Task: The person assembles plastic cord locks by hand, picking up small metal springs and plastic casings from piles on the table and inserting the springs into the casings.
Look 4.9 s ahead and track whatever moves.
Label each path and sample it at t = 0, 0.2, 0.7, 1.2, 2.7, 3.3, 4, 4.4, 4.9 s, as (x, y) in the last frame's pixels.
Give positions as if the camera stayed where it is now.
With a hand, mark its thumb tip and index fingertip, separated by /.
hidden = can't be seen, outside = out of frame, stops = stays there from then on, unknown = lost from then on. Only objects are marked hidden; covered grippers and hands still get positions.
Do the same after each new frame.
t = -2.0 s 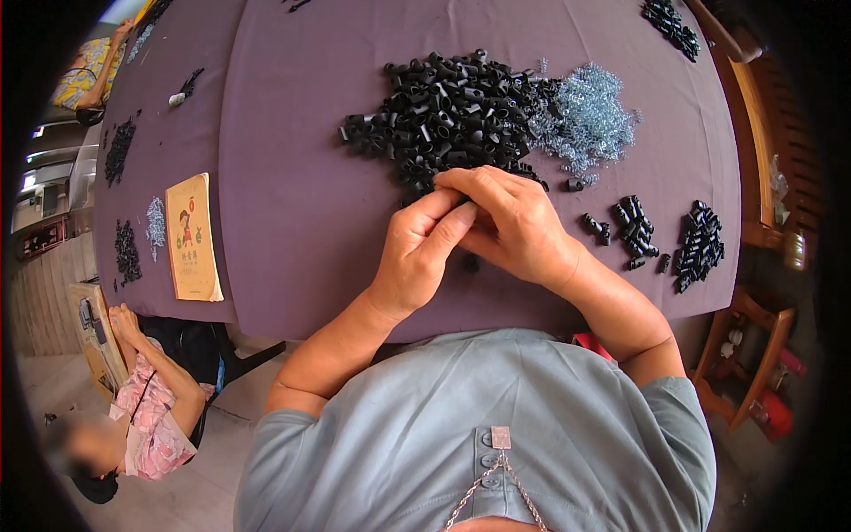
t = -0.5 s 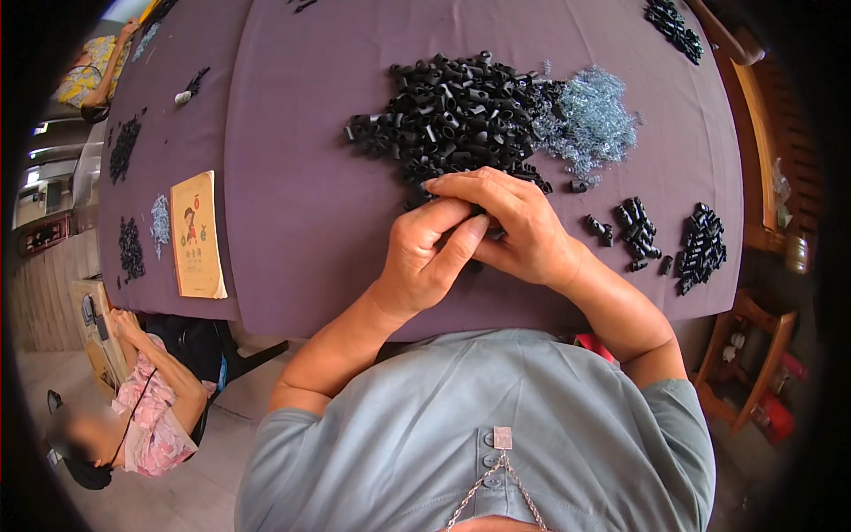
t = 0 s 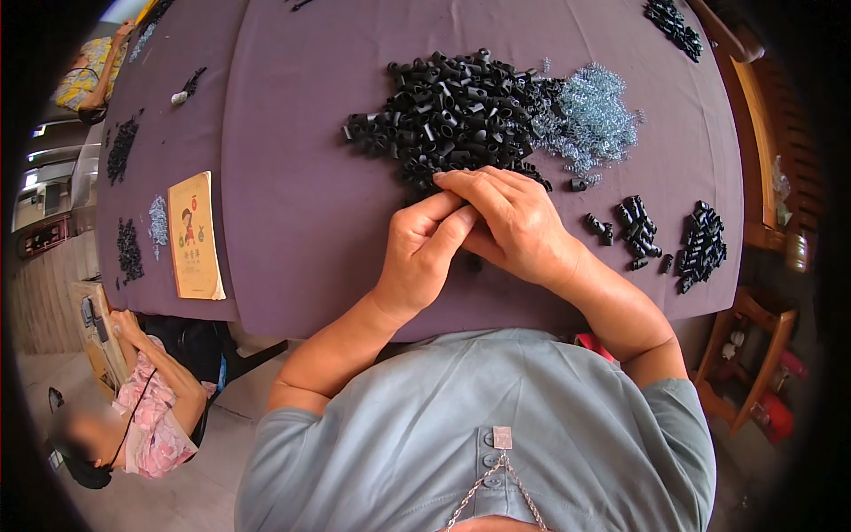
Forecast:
left hand: (468, 207)/(487, 204) (474, 210)/(489, 204) (469, 197)/(490, 197) (473, 202)/(489, 192) (468, 197)/(485, 187) (463, 204)/(485, 201) stops

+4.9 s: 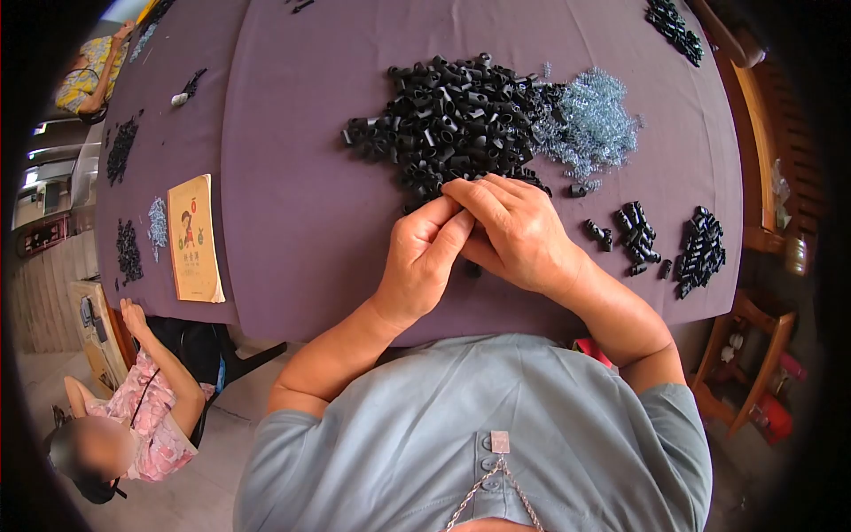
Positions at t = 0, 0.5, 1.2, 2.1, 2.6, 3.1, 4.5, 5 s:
black plastic cord lock casing: (472, 269) (472, 269) (472, 269) (472, 269) (472, 269) (472, 269) hidden (475, 188)
small metal spring: hidden hidden hidden hidden hidden (577, 217) (552, 233) (497, 173)
left hand: (465, 209)/(484, 205) (473, 216)/(488, 213) (474, 217)/(489, 202) (476, 227)/(476, 207) (447, 262)/(455, 240) (447, 253)/(456, 233) (482, 288)/(493, 265) (481, 202)/(477, 166)
right hand: (459, 240)/(452, 188) (461, 240)/(454, 190) (468, 240)/(458, 189) (606, 237)/(612, 208) (586, 241)/(592, 208) (583, 252)/(582, 228) (566, 250)/(572, 242) (513, 190)/(519, 175)

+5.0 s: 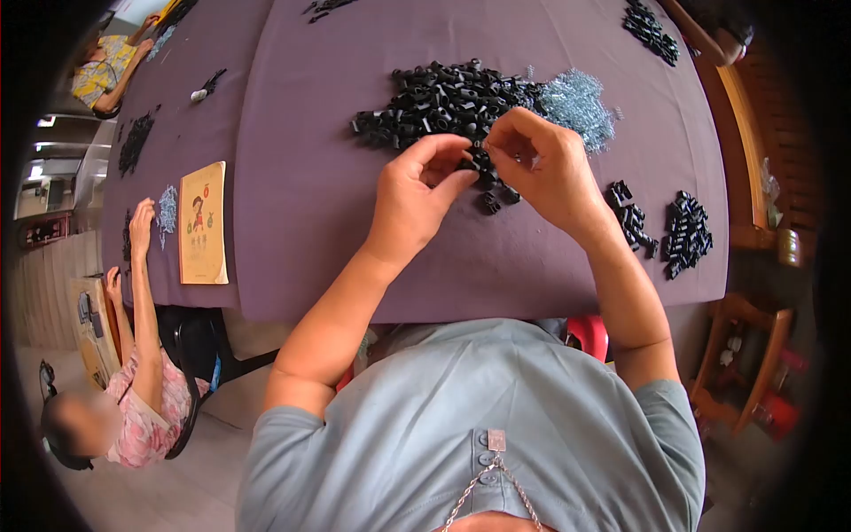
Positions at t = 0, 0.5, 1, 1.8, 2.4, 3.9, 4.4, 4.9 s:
small metal spring: (484, 145) (473, 159) (473, 158) hidden hidden hidden hidden hidden
black plastic cord lock plunger: hidden hidden hidden (465, 147) hidden (517, 121) (393, 24) (361, 4)
left hand: (472, 174)/(467, 143) (471, 175)/(466, 144) (468, 175)/(464, 146) (455, 162)/(451, 135) (458, 166)/(468, 158) (453, 156)/(461, 157) (468, 170)/(473, 169) (468, 168)/(472, 168)
right hand: (498, 158)/(502, 145) (490, 164)/(485, 155) (491, 165)/(483, 153) (470, 171)/(463, 142) (473, 174)/(467, 129) (522, 130)/(515, 122) (394, 23)/(394, 25) outside

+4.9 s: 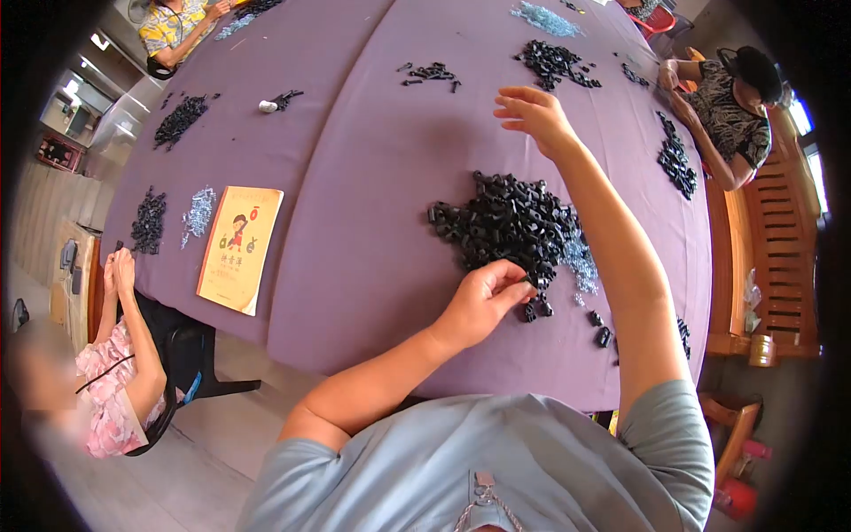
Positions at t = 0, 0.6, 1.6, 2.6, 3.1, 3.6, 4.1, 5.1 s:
right hand: (504, 98)/(500, 93) (565, 293)/(565, 285) (570, 290)/(569, 274) (545, 269)/(538, 267) (541, 275)/(533, 273) (543, 281)/(539, 273) (540, 282)/(534, 271) (538, 279)/(531, 273)

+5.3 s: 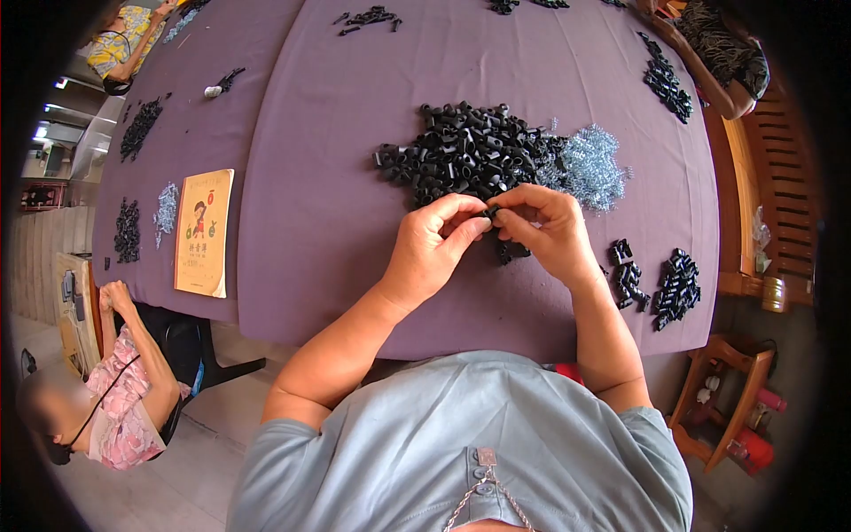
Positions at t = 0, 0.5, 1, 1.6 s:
right hand: (500, 214)/(493, 207) (500, 218)/(493, 208) (489, 230)/(486, 199) (467, 241)/(473, 192)

